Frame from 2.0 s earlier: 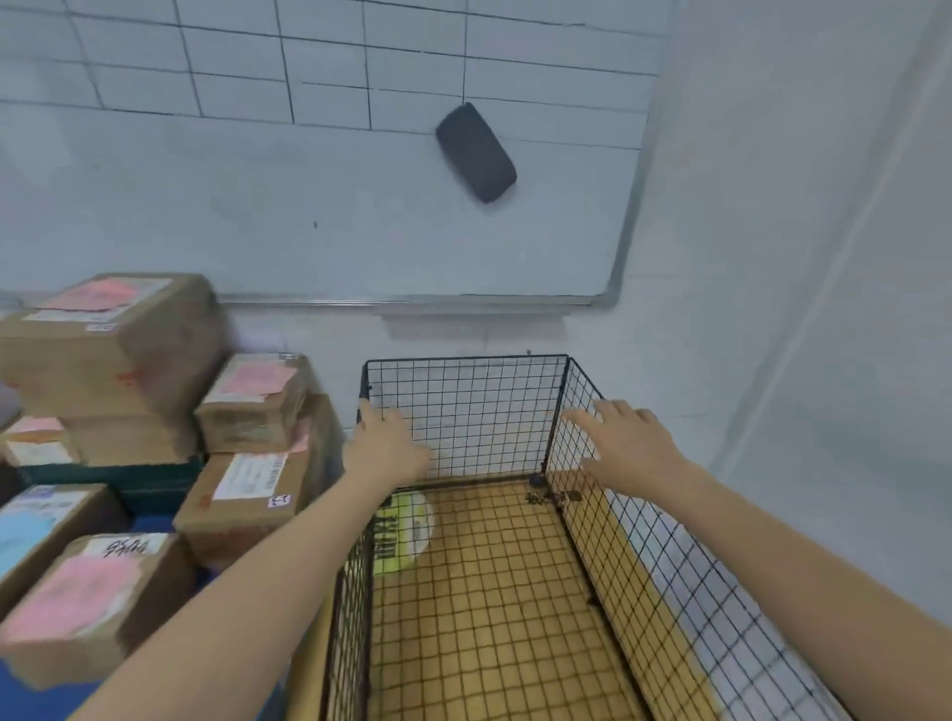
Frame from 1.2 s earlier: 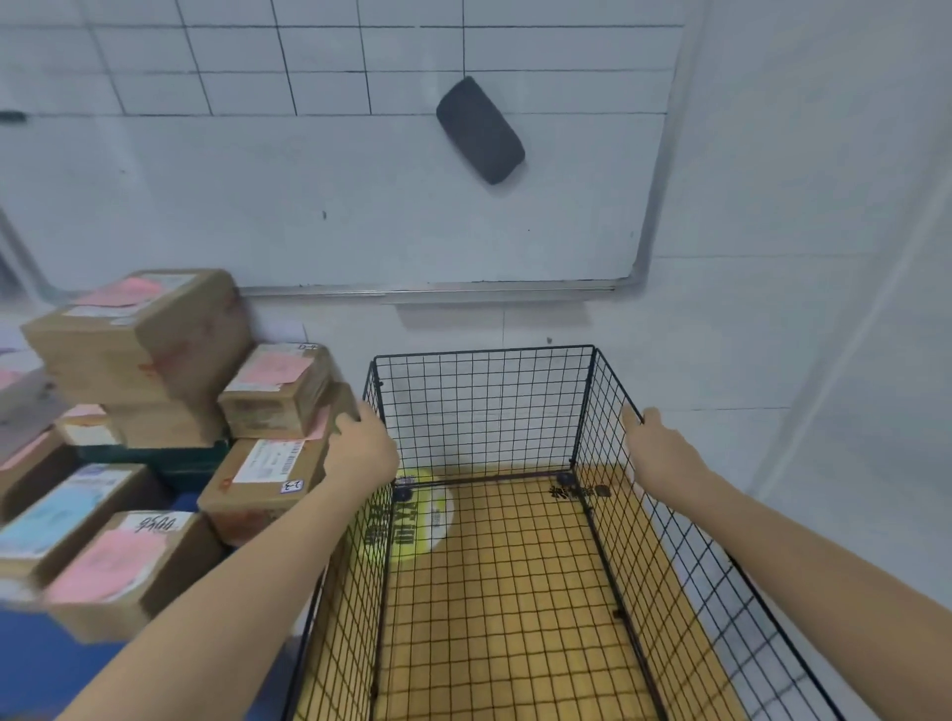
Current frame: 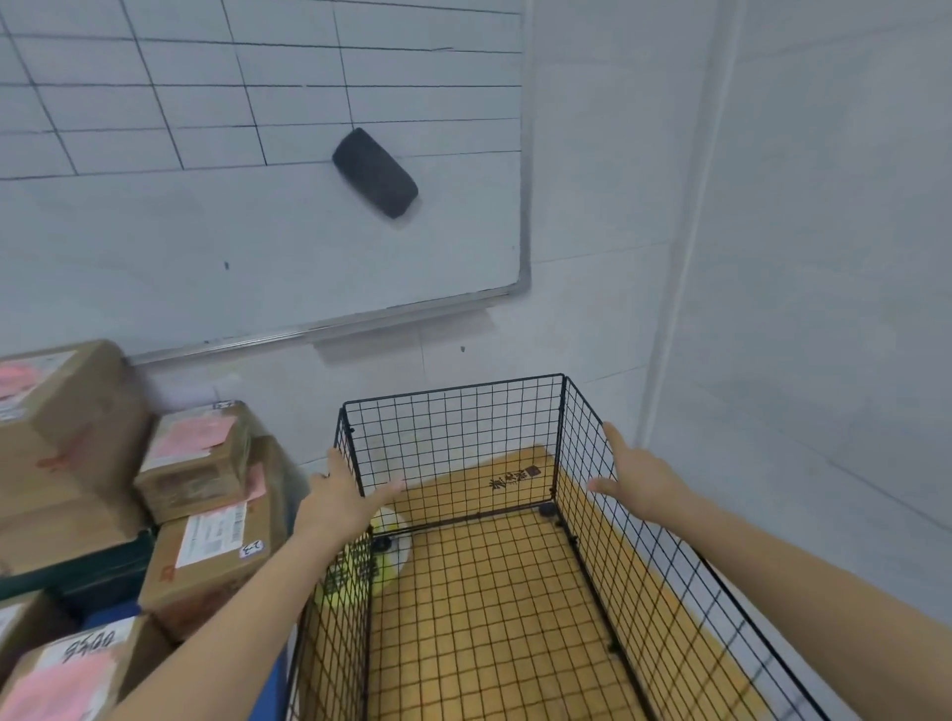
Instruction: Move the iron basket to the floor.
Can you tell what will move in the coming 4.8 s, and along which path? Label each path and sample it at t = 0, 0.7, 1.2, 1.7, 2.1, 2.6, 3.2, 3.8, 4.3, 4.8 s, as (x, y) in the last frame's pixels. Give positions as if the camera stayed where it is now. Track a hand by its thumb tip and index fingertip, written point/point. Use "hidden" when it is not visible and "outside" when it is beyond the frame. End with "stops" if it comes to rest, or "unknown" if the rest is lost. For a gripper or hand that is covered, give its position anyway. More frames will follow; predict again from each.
black wire iron basket: (488, 572) (490, 574) (509, 595) (609, 662) outside outside outside outside outside hidden
left hand: (401, 479)/(331, 443) (411, 515)/(340, 434) (420, 526)/(358, 448) (522, 518)/(465, 434) (785, 596)/(701, 469) outside (918, 596)/(747, 457) outside/(349, 697) unknown
right hand: (583, 479)/(606, 417) (596, 513)/(593, 431) (636, 529)/(653, 434) (773, 613)/(821, 502) outside unknown

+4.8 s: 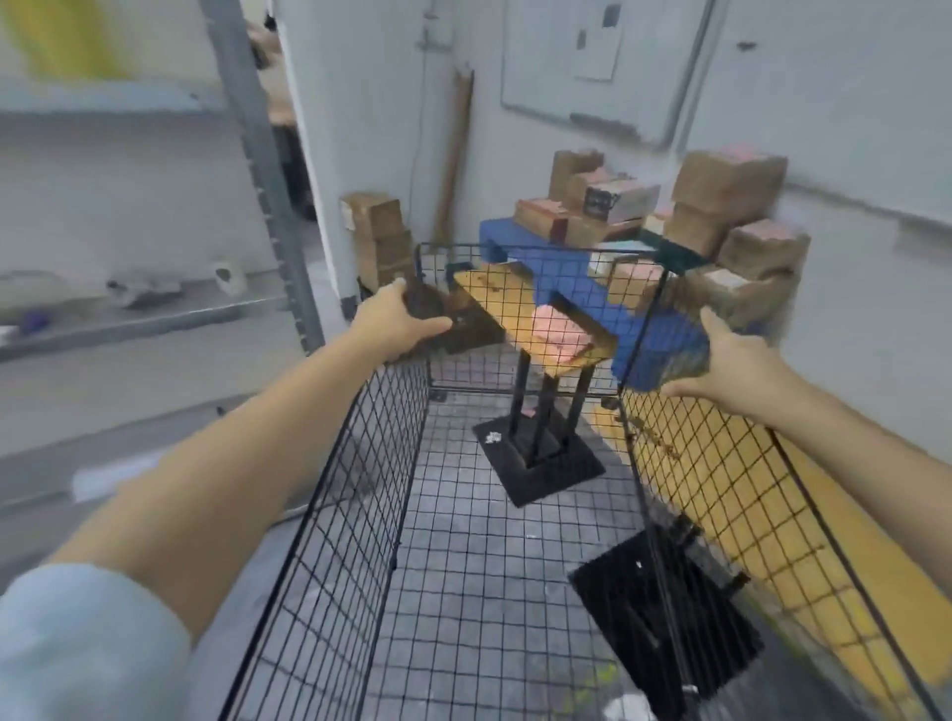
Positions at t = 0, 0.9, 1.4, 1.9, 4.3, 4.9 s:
black wire iron basket: (533, 491) (152, 660) outside outside outside outside
left hand: (452, 318)/(409, 285) outside unknown
right hand: (655, 389)/(710, 302) (202, 442)/(195, 337) outside outside unknown

